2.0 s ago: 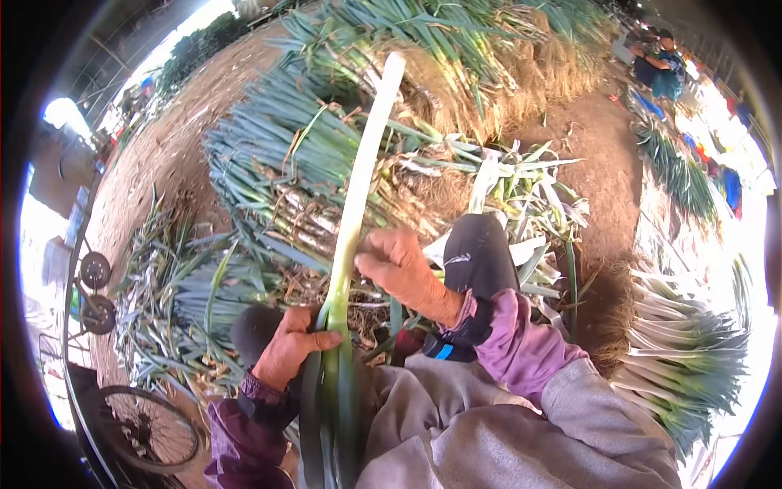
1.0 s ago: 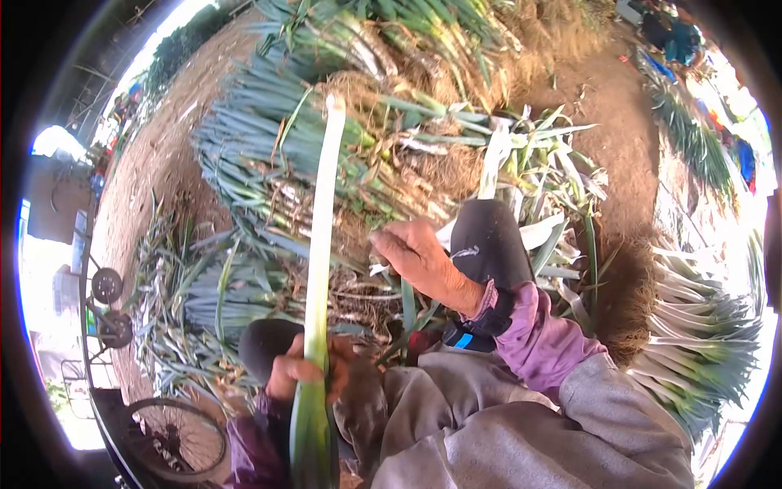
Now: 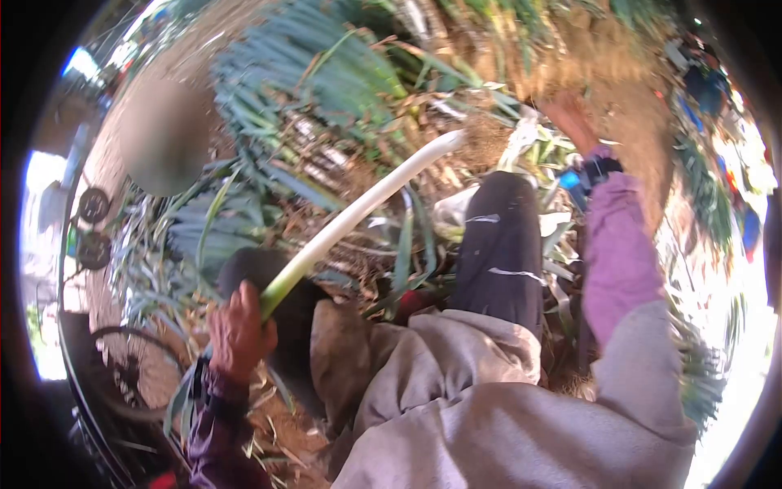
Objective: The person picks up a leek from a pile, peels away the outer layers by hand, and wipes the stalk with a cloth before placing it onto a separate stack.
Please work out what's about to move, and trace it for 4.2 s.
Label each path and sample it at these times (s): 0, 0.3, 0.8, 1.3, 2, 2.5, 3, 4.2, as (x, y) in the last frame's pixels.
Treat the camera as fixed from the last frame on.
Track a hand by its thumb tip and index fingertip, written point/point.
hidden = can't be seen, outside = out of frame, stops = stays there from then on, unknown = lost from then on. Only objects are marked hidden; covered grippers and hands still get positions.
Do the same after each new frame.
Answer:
thick leek with white stalk: (320, 244) (285, 243) (276, 214) (642, 198) (681, 370) (671, 343) stops
left hand: (265, 318)/(254, 296) (239, 258)/(229, 241) (229, 223)/(215, 198) (653, 120)/(698, 120) (396, 171)/(420, 131) (319, 239)/(307, 205) (236, 269)/(215, 255) (212, 294)/(205, 291)
right hand: (542, 118)/(547, 104) (464, 154)/(461, 116) (526, 218)/(523, 198) (573, 316)/(567, 316) (661, 352)/(656, 351) (654, 314)/(644, 311) (614, 163)/(603, 168) (350, 272)/(361, 267)

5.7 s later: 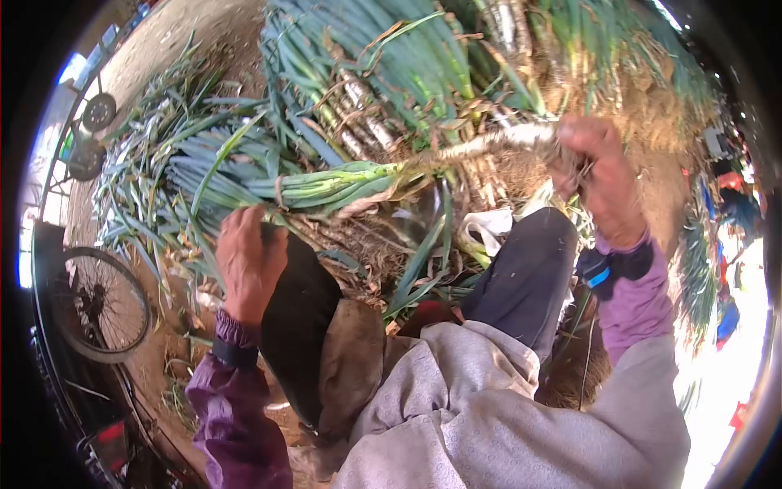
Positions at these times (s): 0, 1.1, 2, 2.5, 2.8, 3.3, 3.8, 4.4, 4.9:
slender leek with green leaves: (409, 167) (662, 60) (247, 169) (466, 258) (431, 249) (272, 216) (363, 265) (421, 304) (370, 338)
long green leek leaf: hidden hidden hidden hidden (426, 326) (579, 351) (531, 244) stops
left hand: (279, 231)/(261, 206) (582, 46)/(561, 14) (246, 154)/(255, 163) (437, 305)/(428, 272) (410, 291)/(392, 276) (287, 219)/(286, 236) (357, 281)/(372, 285) (405, 345)/(412, 379) (352, 391)/(355, 413)

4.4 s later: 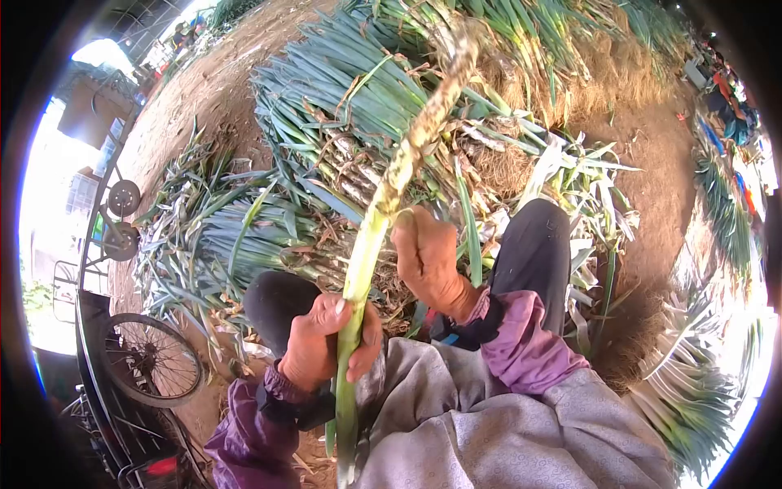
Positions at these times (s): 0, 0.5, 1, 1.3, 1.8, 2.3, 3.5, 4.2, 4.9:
slender leek with green leaves: (359, 275) (340, 313) (362, 290) (377, 298) (385, 302) (365, 284) (342, 308) (358, 318) (310, 310)
left hand: (338, 296)/(366, 336) (324, 349)/(340, 379) (371, 326)/(370, 320) (387, 325)/(384, 327) (386, 327)/(379, 319) (350, 309)/(342, 297) (343, 359)/(337, 354) (348, 352)/(342, 337) (312, 360)/(304, 351)
right hand: (396, 222)/(398, 227) (565, 124)/(556, 121) (442, 234)/(439, 196) (396, 293)/(385, 253) (410, 290)/(394, 273) (460, 172)/(455, 183) (409, 249)/(410, 258) (393, 259)/(390, 273) (428, 234)/(436, 238)

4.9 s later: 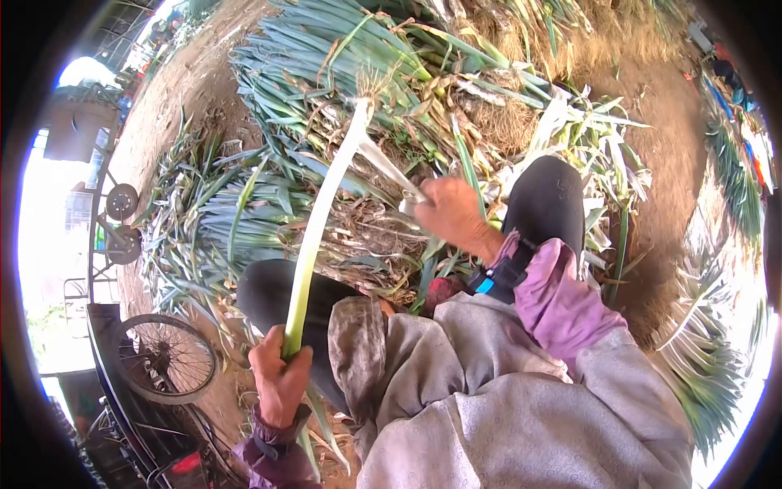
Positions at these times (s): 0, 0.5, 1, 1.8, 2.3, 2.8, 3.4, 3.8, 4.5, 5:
slender leek with green leaves: (299, 300) (345, 317) (335, 313) (345, 294) (313, 192) (420, 86) (407, 103) (425, 110) (461, 141) (467, 156)
dirty beige cloth: (357, 348) (357, 348) (357, 348) (357, 348) (357, 348) (357, 348) (441, 147) (478, 157) (455, 117) (434, 98)
pale strip of leek skin: (391, 171) (467, 101) hidden hidden hidden hidden hidden hidden hidden hidden
left hand: (307, 353)/(297, 344) (331, 389)/(327, 381) (331, 374)/(341, 369) (336, 355)/(340, 333) (245, 207)/(262, 189) (328, 266)/(328, 242) (423, 163)/(426, 158) (478, 152)/(478, 161) (444, 108)/(447, 103) (410, 95)/(404, 93)
right hand: (423, 202)/(433, 206) (512, 89)/(508, 83) (455, 95)/(445, 100) (446, 81)/(443, 83) (546, 204)/(548, 198) (503, 182)/(508, 195) (466, 220)/(472, 234) (486, 233)/(489, 246) (584, 314)/(590, 323) (597, 355)/(595, 360)

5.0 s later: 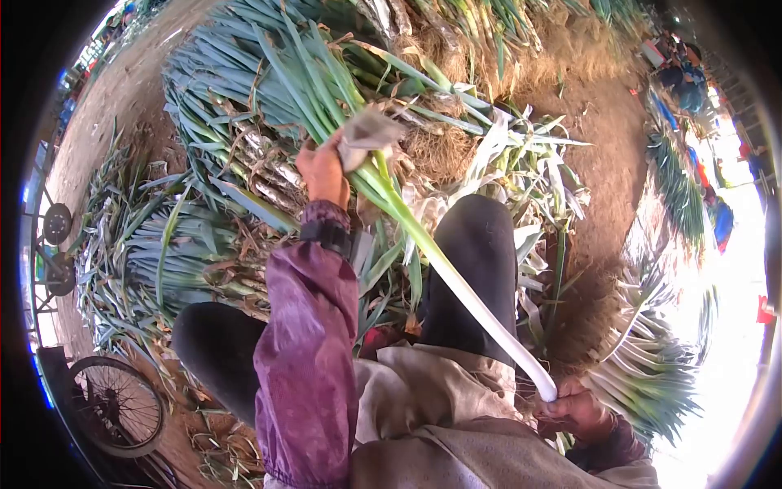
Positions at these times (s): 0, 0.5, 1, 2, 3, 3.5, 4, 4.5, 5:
slender leek with green leaves: (403, 218) (412, 198) (414, 193) (417, 217) (421, 239) (435, 237) (444, 244) (466, 228) (486, 236)
dirty beige cloth: (367, 137) (452, 189) (417, 158) (375, 156) (358, 136) (429, 201) (444, 257) (452, 250) (489, 242)
left hand: (340, 133)/(333, 129) (417, 178)/(405, 174) (390, 129)/(362, 126) (393, 201)/(398, 176) (352, 159)/(356, 152) (417, 231)/(428, 211) (439, 273)/(448, 270) (462, 199)/(465, 196) (502, 232)/(505, 213)
right hand: (544, 408)/(542, 410) (527, 396)/(539, 396) (534, 399)/(545, 395) (539, 417)/(553, 415) (562, 440)/(559, 422) (565, 429)/(560, 422) (565, 429)/(559, 422) (540, 423)/(556, 422) (530, 418)/(534, 414)

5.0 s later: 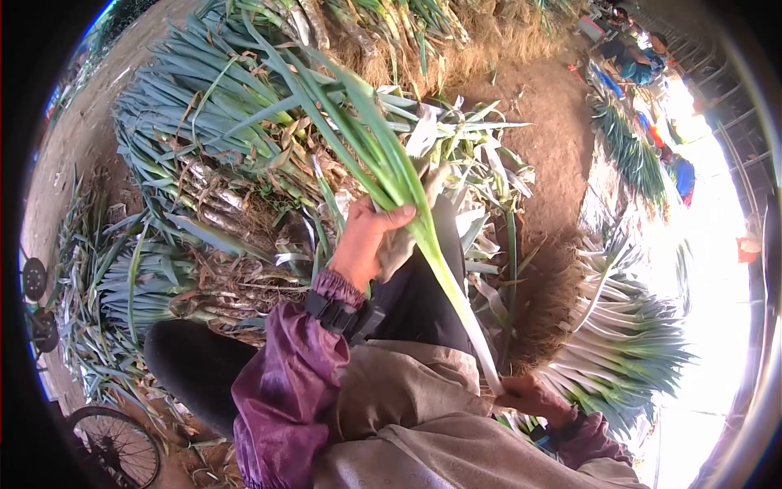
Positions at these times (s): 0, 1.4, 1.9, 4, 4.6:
thick leek with white stalk: (604, 279) (604, 279) (604, 279) (590, 277) (583, 286)
slender leek with green leaves: (422, 226) (374, 251) (417, 202) (627, 279) (627, 279)
dirty beige cloth: (406, 226) (365, 262) (451, 217) (513, 310) (572, 332)
left hand: (409, 212)/(412, 194) (358, 202)/(374, 205) (481, 142)/(485, 152) (528, 260)/(512, 275) (580, 323)/(575, 320)
right hand: (499, 398)/(503, 394) (503, 382)/(498, 373) (471, 358)/(468, 356) (544, 343)/(548, 339) (491, 395)/(503, 386)

